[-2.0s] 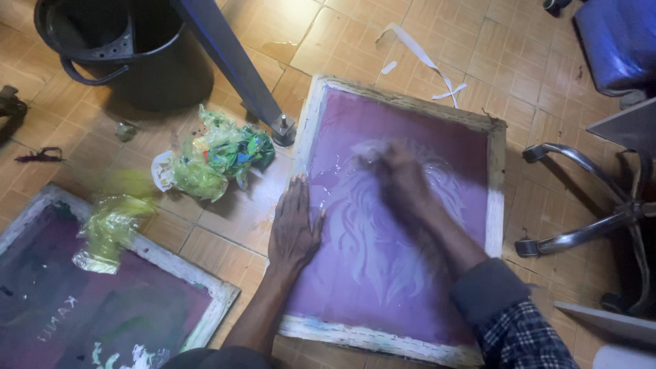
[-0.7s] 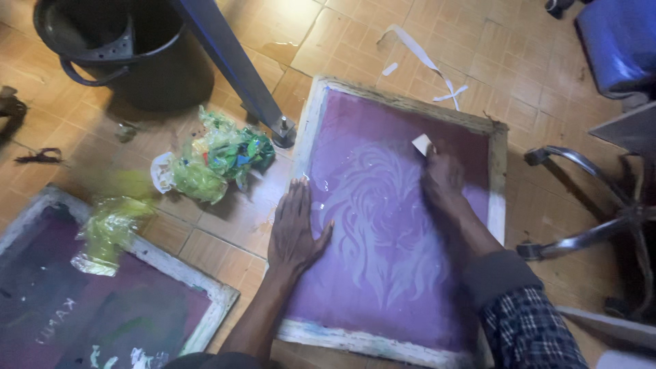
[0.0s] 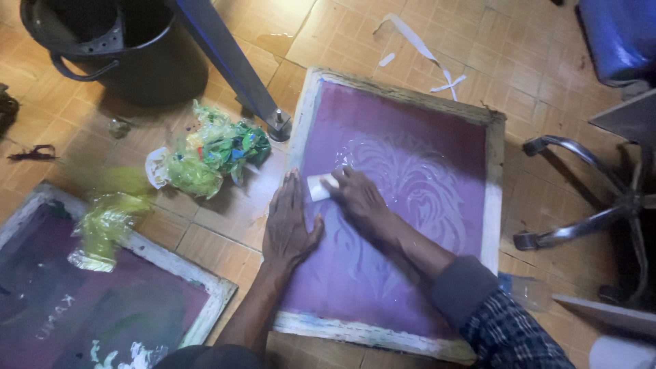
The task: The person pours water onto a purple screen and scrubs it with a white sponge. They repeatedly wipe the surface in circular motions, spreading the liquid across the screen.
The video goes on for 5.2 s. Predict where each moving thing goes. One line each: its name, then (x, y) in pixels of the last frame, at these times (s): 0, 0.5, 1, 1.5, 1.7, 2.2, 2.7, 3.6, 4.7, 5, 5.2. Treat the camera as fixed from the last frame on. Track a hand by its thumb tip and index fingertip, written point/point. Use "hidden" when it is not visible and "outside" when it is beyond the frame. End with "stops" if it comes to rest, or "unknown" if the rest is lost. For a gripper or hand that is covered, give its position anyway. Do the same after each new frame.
flat white rectangular sponge: (322, 187) (456, 152) (340, 158) (423, 185) (468, 154) (377, 167) (385, 239) (475, 137) (450, 255) (469, 172) (448, 157)
right hand: (332, 193)/(324, 189) (462, 175)/(460, 155) (343, 164)/(351, 161) (438, 184)/(436, 193) (466, 180)/(477, 165) (386, 174)/(384, 176) (393, 265)/(389, 242) (479, 144)/(484, 140) (473, 266)/(465, 258) (486, 189)/(476, 171) (459, 175)/(450, 166)

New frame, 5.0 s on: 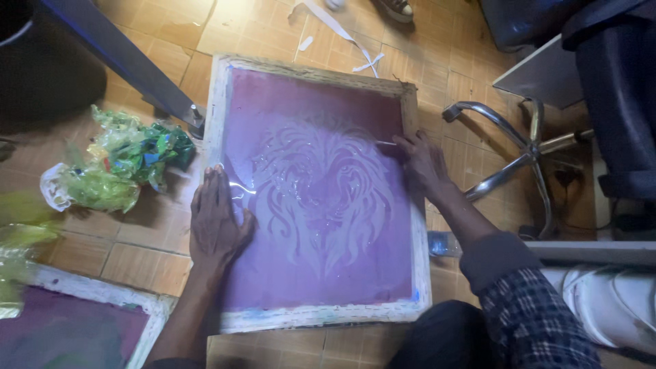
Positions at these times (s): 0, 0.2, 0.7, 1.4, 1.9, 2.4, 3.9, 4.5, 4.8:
flat white rectangular sponge: (387, 144) (369, 132) (324, 198) (323, 114) (240, 184) (352, 205) (384, 150) (340, 173) (374, 231)
right hand: (405, 157)/(394, 141) (381, 148)/(372, 140) (330, 209)/(327, 208) (328, 114)/(324, 111) (240, 191)/(242, 188) (361, 194)/(350, 199) (399, 168)/(391, 144) (351, 180)/(343, 174) (386, 234)/(372, 227)

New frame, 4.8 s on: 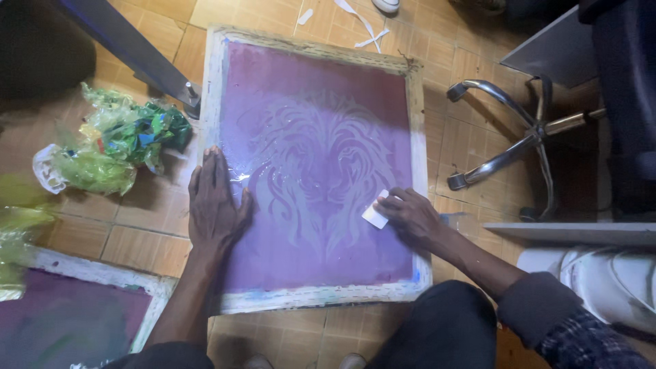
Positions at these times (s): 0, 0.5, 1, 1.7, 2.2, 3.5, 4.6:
flat white rectangular sponge: (377, 213) (350, 239) (403, 155) (386, 102) (385, 197) (398, 153) (325, 186)
right hand: (390, 216)/(376, 209) (364, 248)/(359, 236) (411, 162)/(414, 159) (396, 113)/(395, 114) (402, 209)/(390, 203) (403, 160)/(405, 152) (341, 204)/(329, 192)

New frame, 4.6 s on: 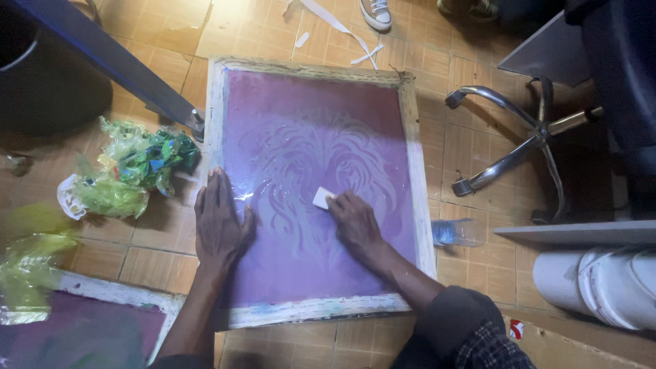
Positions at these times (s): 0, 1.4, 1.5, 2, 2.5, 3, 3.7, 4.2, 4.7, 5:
flat white rectangular sponge: (325, 199) (395, 127) (388, 121) (378, 98) (352, 198) (375, 138) (267, 216) (266, 153) (237, 231) (297, 166)
left hand: (250, 208)/(224, 172) (249, 208)/(224, 173) (251, 209)/(225, 173) (251, 207)/(226, 172) (249, 208)/(224, 172) (247, 208)/(222, 172) (227, 209)/(213, 172) (223, 210)/(211, 172) (213, 208)/(204, 170) (220, 209)/(210, 173)
right hand: (341, 216)/(329, 205) (404, 140)/(399, 136) (395, 135)/(391, 133) (384, 113)/(382, 97) (366, 208)/(356, 204) (388, 153)/(382, 148) (276, 222)/(267, 219) (277, 162)/(273, 156) (246, 235)/(244, 234) (306, 178)/(305, 182)

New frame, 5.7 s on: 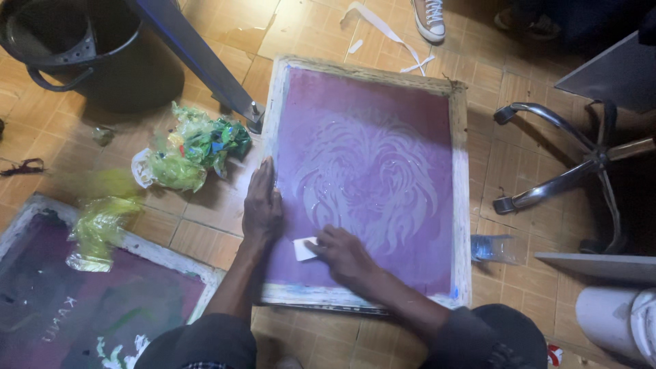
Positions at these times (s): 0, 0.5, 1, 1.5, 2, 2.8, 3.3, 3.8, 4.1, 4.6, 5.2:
flat white rectangular sponge: (306, 248) (373, 171) (305, 258) (308, 190) (311, 272) (316, 276) (345, 246) (314, 190) (282, 220) (333, 226) (281, 261)
right hand: (314, 253)/(307, 251) (383, 182)/(383, 187) (315, 263)/(310, 260) (316, 194)/(313, 191) (316, 274)/(310, 272) (325, 284)/(318, 276) (354, 274)/(352, 258) (333, 204)/(325, 199) (292, 230)/(284, 224) (343, 236)/(337, 233) (305, 272)/(292, 258)

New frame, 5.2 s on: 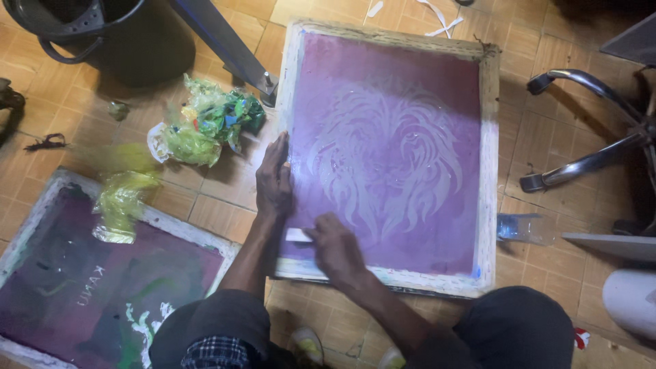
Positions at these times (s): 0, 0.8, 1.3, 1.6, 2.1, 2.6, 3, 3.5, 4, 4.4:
flat white rectangular sponge: (298, 236) (364, 229) (285, 241) (330, 230) (396, 229) (369, 243) (416, 227) (377, 218) (354, 247) (445, 239)
right hand: (322, 247)/(309, 233) (365, 228)/(372, 234) (284, 243)/(296, 244) (331, 235)/(339, 239) (398, 234)/(402, 242) (368, 244)/(377, 249) (414, 232)/(422, 239) (377, 221)/(383, 224) (356, 251)/(362, 252) (452, 239)/(454, 239)

